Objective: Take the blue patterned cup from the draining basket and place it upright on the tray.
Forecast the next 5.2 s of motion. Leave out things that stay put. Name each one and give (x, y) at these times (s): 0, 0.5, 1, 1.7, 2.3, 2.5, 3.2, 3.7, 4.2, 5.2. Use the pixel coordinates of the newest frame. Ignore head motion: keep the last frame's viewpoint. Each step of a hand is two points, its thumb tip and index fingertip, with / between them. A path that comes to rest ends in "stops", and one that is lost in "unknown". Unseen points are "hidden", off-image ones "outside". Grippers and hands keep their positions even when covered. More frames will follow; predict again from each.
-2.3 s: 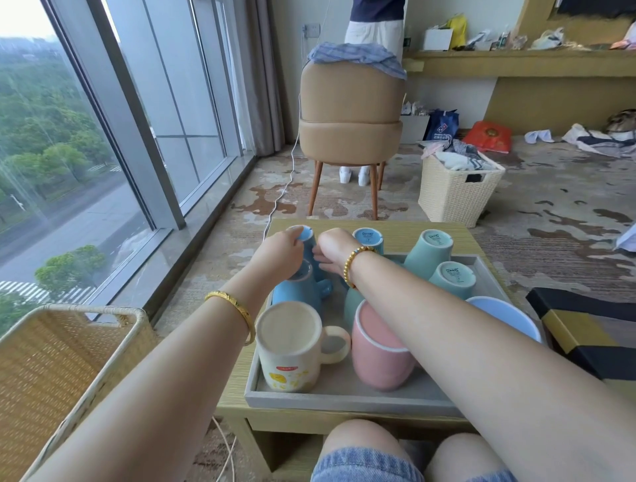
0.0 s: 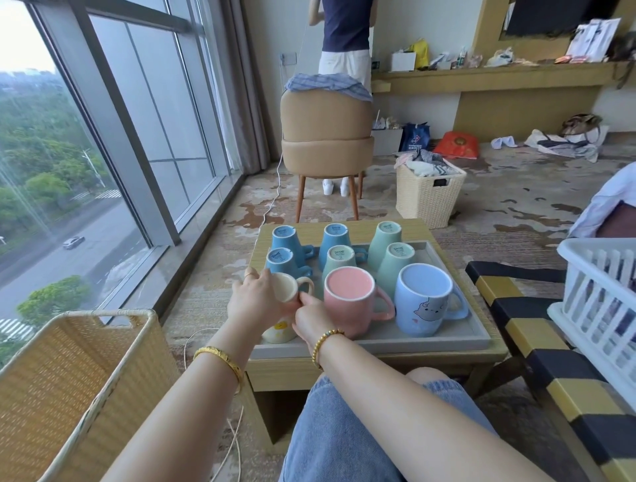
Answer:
small blue mug: (337, 238) (337, 238) (337, 238) (331, 241) (324, 245) (324, 243) stops
small green mug: (340, 259) (340, 259) (340, 259) (340, 259) (340, 259) (340, 259) (343, 253) (333, 258) (328, 260) (323, 261)
left hand: (303, 297)/(267, 276) (304, 299)/(264, 282) (290, 239)/(295, 226) (336, 243)/(328, 223) (332, 241)/(317, 230) (333, 242)/(316, 230) (344, 259)/(336, 244) (333, 266)/(332, 238) (333, 267)/(324, 243) (348, 293)/(344, 283)
right hand: (292, 315)/(281, 296) (299, 310)/(283, 300) (355, 236)/(346, 223) (335, 230)/(338, 241) (344, 243)/(341, 240) (345, 247)/(343, 245) (345, 252)/(348, 258) (344, 259)/(333, 261) (353, 262)/(355, 264) (365, 281)/(367, 280)

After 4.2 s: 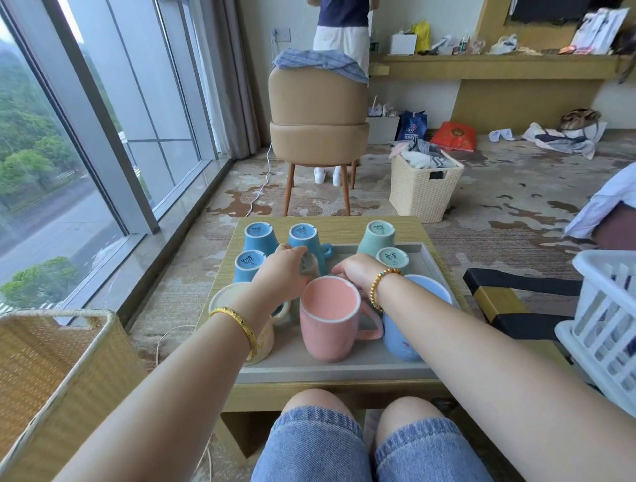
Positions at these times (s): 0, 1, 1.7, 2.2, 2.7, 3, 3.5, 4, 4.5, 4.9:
pink mug: (330, 318) (330, 320) (301, 324) (302, 323) (305, 322) (305, 322) (305, 324) (306, 323) (311, 330) (311, 330)
left hand: (313, 275)/(305, 246) (327, 313)/(324, 298) (303, 325)/(282, 309) (323, 325)/(310, 270) (332, 317)/(299, 274) (337, 312)/(297, 279) (340, 315)/(297, 277) (336, 315)/(299, 279) (331, 259)/(326, 233) (364, 238)/(359, 212)
right hand: (338, 269)/(339, 270) (350, 296)/(352, 292) (320, 304)/(310, 295) (339, 330)/(337, 323) (330, 342)/(311, 324) (332, 332)/(316, 332) (327, 339)/(310, 339) (330, 334)/(312, 334) (392, 251)/(377, 234) (394, 230)/(388, 235)

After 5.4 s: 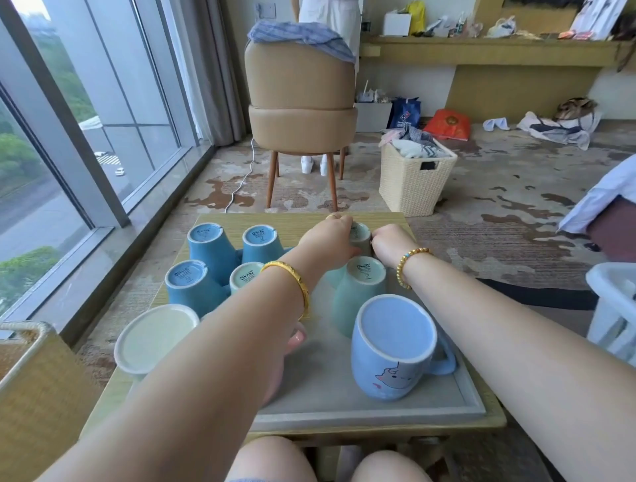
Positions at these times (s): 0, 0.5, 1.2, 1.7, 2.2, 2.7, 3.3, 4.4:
small green mug: (352, 248) (321, 261) (319, 262) (321, 262) (316, 250) stops
small green mug: (358, 292) (358, 292) (358, 292) (358, 292) (350, 301) (336, 302) (314, 304) (318, 281)
left hand: (363, 248)/(349, 223) (329, 247)/(311, 227) (327, 251)/(313, 226) (325, 252)/(312, 231) (253, 276)/(249, 282) (260, 279)/(258, 273) (259, 279)/(261, 273) (401, 335)/(374, 278)
right hand: (377, 243)/(368, 249) (347, 246)/(339, 253) (359, 243)/(342, 239) (363, 238)/(348, 235) (340, 290)/(367, 259) (326, 288)/(358, 257) (294, 296)/(322, 262) (433, 301)/(420, 308)

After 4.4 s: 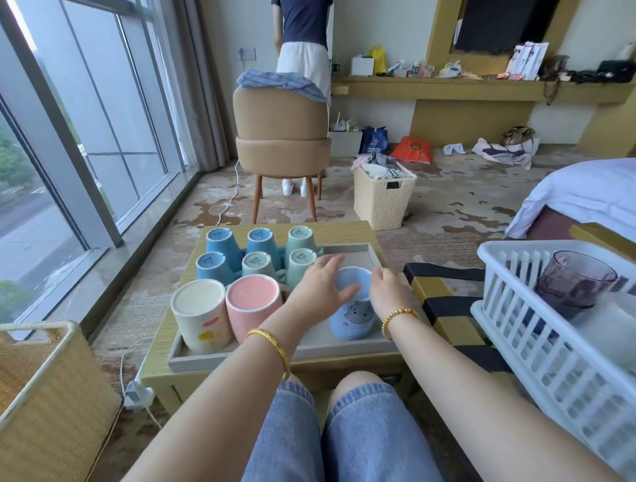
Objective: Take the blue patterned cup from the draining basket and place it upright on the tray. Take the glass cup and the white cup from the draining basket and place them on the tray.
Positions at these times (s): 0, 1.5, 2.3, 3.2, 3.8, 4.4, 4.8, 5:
light blue mug with cartoon pattern: (352, 303) (310, 310) (314, 311) (315, 310) (312, 304) stops
left hand: (358, 286)/(341, 255) (330, 306)/(314, 266) (338, 297)/(319, 266) (340, 294)/(320, 264) (492, 268)/(483, 239) (562, 308)/(534, 288) (586, 308)/(545, 281) (588, 307)/(546, 279)
right hand: (378, 266)/(372, 276) (361, 309)/(348, 313) (343, 314)/(333, 298) (351, 310)/(344, 290) (555, 262)/(529, 241) (578, 299)/(582, 289) (574, 286)/(601, 302) (585, 276)/(601, 292)

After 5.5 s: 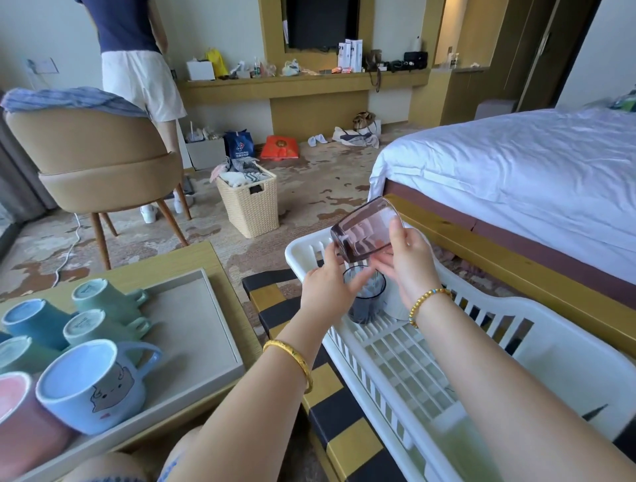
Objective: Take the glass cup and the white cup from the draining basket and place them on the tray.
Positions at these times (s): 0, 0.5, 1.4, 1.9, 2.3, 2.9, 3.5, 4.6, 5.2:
pink-tinted glass: (366, 230) (233, 241) (170, 289) (163, 291) (163, 289) (158, 282) stops
blue-grey tinted glass: (365, 295) (365, 295) (365, 295) (365, 295) (365, 295) (365, 295) (362, 290) (363, 261) (189, 272)
left hand: (369, 265)/(334, 239) (239, 240)/(211, 226) (187, 285)/(158, 273) (173, 288)/(153, 266) (170, 286)/(147, 272) (215, 232)/(220, 218) (340, 292)/(349, 279) (363, 279)/(335, 235) (190, 285)/(167, 236)
right hand: (394, 217)/(382, 231) (264, 234)/(235, 253) (177, 296)/(175, 297) (171, 300)/(177, 296) (174, 297)/(182, 299) (242, 222)/(238, 238) (366, 298)/(356, 297) (383, 246)/(373, 250) (202, 293)/(208, 258)

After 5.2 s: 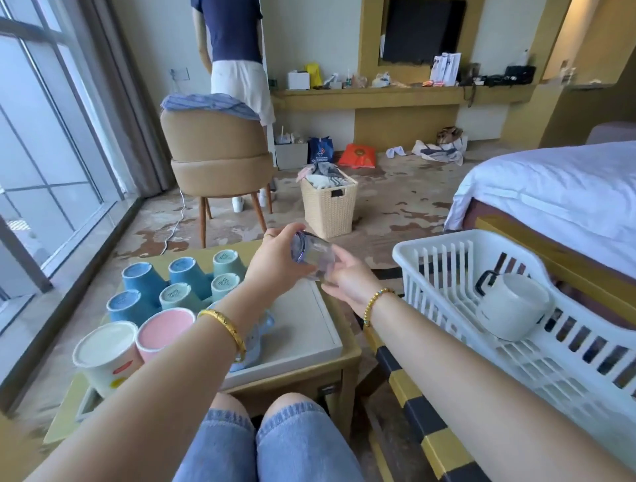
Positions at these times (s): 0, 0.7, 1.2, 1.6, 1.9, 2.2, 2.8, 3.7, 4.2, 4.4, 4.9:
blue-grey tinted glass: (315, 255) (280, 294) stops
white ribbed mug with dark handle: (513, 307) (513, 307) (513, 307) (513, 307) (513, 307) (513, 307) (503, 307) (484, 309) (426, 232) (372, 241) (293, 248)
left hand: (318, 266)/(304, 222) (281, 294)/(281, 263) (281, 295)/(284, 268) (282, 293)/(281, 258) (292, 276)/(284, 258) (367, 245)/(369, 232) (455, 311)/(453, 290) (460, 310)/(447, 287) (426, 269)/(397, 217) (378, 274)/(342, 217) (307, 254)/(269, 225)
right hand: (325, 276)/(329, 247) (297, 308)/(293, 290) (299, 308)/(286, 306) (297, 303)/(285, 301) (310, 289)/(301, 277) (395, 240)/(376, 231) (499, 306)/(508, 284) (468, 303)/(509, 279) (418, 216)/(460, 199) (356, 224)/(393, 212) (334, 239)/(336, 222)

